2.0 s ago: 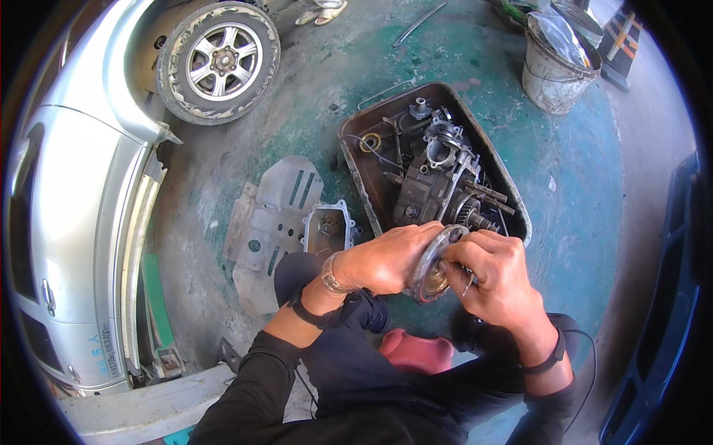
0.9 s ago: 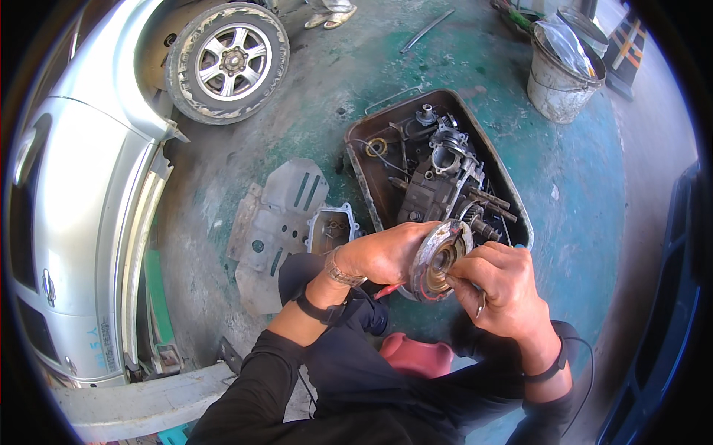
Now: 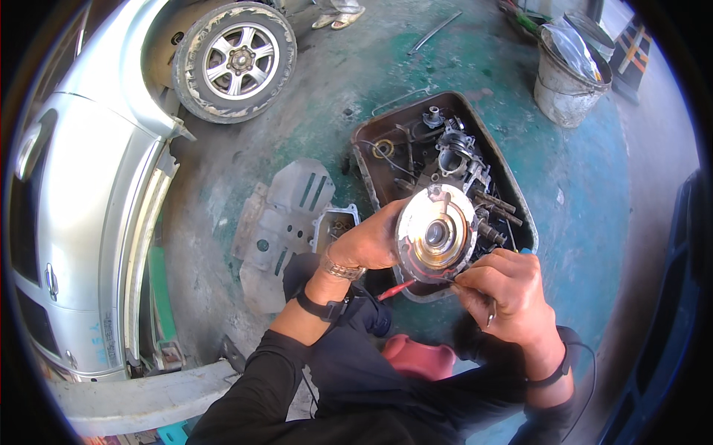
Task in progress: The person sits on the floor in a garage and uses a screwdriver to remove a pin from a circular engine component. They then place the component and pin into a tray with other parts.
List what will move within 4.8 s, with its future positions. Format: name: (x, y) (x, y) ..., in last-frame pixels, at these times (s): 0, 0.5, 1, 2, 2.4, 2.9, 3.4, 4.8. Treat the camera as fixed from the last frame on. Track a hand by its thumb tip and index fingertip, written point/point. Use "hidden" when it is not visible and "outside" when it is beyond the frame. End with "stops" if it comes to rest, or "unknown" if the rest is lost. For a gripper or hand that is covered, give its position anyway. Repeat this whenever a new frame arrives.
round metal engine component: (436, 234) (416, 197) (394, 165) (411, 185) (431, 217) (463, 258) (463, 260) (439, 261)
blue-handled screwdriver: (492, 308) (537, 284) (516, 301) (531, 238) (534, 213) (541, 213) (523, 207) (528, 251)
small metal pin: (452, 283) (480, 256) (460, 285) hidden hidden hidden hidden hidden
left hand: (430, 262)/(442, 202) (411, 219)/(398, 167) (398, 188)/(399, 151) (427, 213)/(419, 165) (431, 243)/(440, 185) (464, 278)/(485, 247) (466, 280)/(488, 248) (436, 301)/(462, 230)
right hand: (463, 287)/(464, 283) (485, 259)/(498, 258) (465, 290)/(475, 284) (491, 237)/(489, 221) (552, 200)/(508, 210) (593, 171)/(549, 183) (547, 171)/(528, 181) (456, 241)/(491, 250)

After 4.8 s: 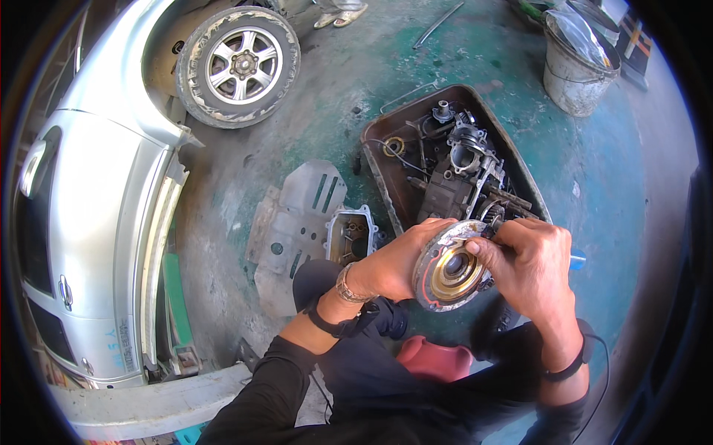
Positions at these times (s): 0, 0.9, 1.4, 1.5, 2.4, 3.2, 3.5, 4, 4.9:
left hand: (450, 308)/(476, 232) (443, 316)/(474, 238) (443, 319)/(477, 243) (442, 320)/(477, 241) (460, 305)/(483, 234) (458, 313)/(483, 243) (455, 317)/(482, 242) (453, 320)/(483, 249) (458, 316)/(482, 260)
right hand: (470, 246)/(507, 254) (467, 252)/(506, 258) (465, 258)/(503, 262) (464, 259)/(502, 262) (472, 254)/(509, 261) (469, 256)/(504, 261) (466, 259)/(502, 263) (462, 262)/(495, 264) (475, 251)/(510, 260)

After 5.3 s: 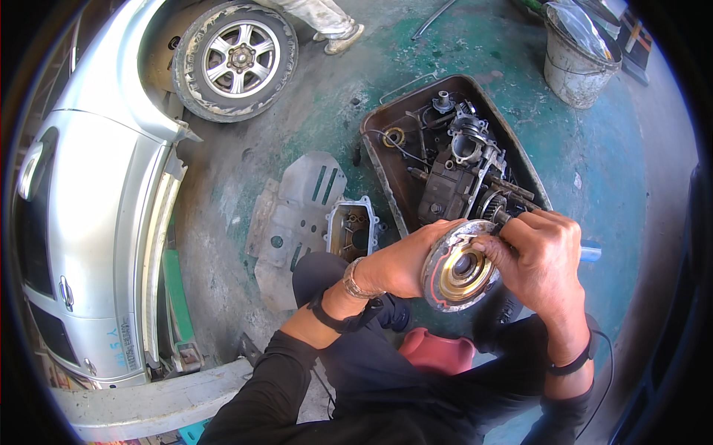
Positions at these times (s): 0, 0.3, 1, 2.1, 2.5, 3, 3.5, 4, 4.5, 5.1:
round metal engine component: (462, 266) (462, 267) (461, 268) (459, 262) (459, 263) (460, 263) (461, 261) (462, 263) (442, 207) (435, 236)
blue-handled screwdriver: (558, 245) (556, 246) (556, 246) (554, 243) (553, 244) (553, 245) (550, 244) (544, 246) (524, 199) (501, 236)
left hand: (463, 307)/(487, 243) (460, 312)/(488, 244) (452, 320)/(486, 238) (456, 310)/(483, 228) (456, 311)/(485, 230) (457, 311)/(484, 229) (464, 302)/(487, 234) (464, 303)/(490, 233) (457, 223)/(456, 191) (437, 248)/(442, 235)

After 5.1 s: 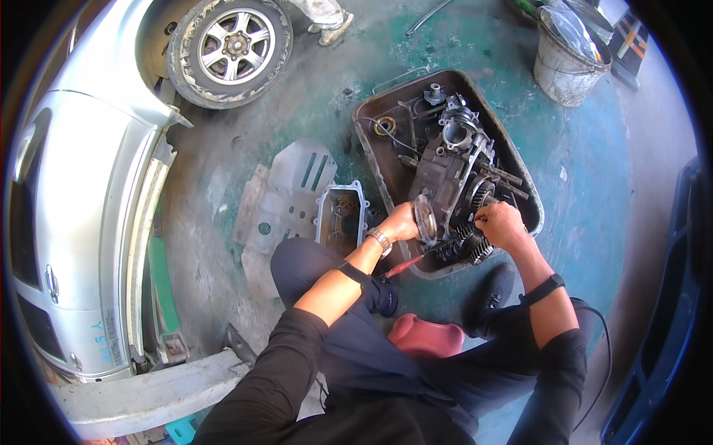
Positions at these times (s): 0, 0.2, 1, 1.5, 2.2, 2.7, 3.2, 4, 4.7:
round metal engine component: (424, 220) (417, 231) (417, 231) (417, 216) (423, 207) (460, 244) (472, 248) (433, 186) (424, 220)
blue-handled screwdriver: (490, 220) (488, 223) (486, 229) (481, 227) (493, 217) (504, 190) (493, 190) (500, 215) (492, 230)
left hand: (427, 233)/(431, 220) (418, 241)/(417, 232) (422, 242)/(422, 235) (426, 231)/(428, 218) (429, 213)/(433, 183) (445, 240)/(468, 206) (450, 249)/(473, 218) (436, 206)/(438, 158) (424, 236)/(424, 220)
right hand: (479, 224)/(477, 220) (478, 226)/(477, 225) (484, 234)/(479, 227) (482, 229)/(479, 228) (509, 200)/(507, 195) (517, 153)/(517, 155) (501, 153)/(500, 160) (500, 187)/(502, 185) (499, 182)/(500, 170)

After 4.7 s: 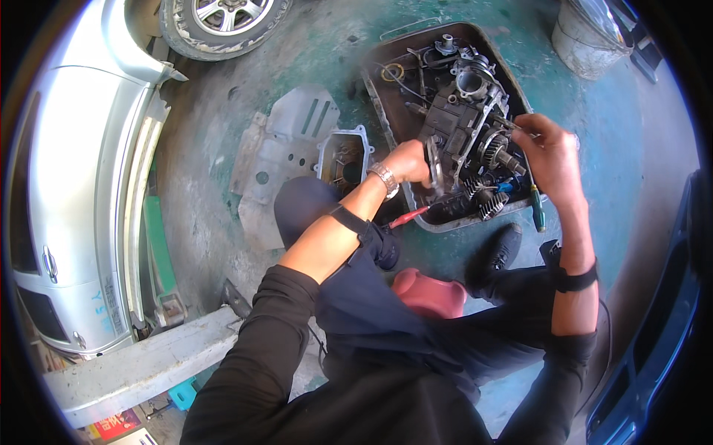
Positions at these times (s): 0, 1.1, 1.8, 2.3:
round metal engine component: (435, 167) (420, 179) (415, 176) (415, 176)
left hand: (431, 186)/(431, 170) (411, 184)/(410, 174) (391, 180)/(391, 167) (368, 68)/(431, 66)
right hand: (518, 134)/(519, 123) (550, 125)/(551, 117) (553, 127)/(555, 118) (649, 117)/(587, 74)

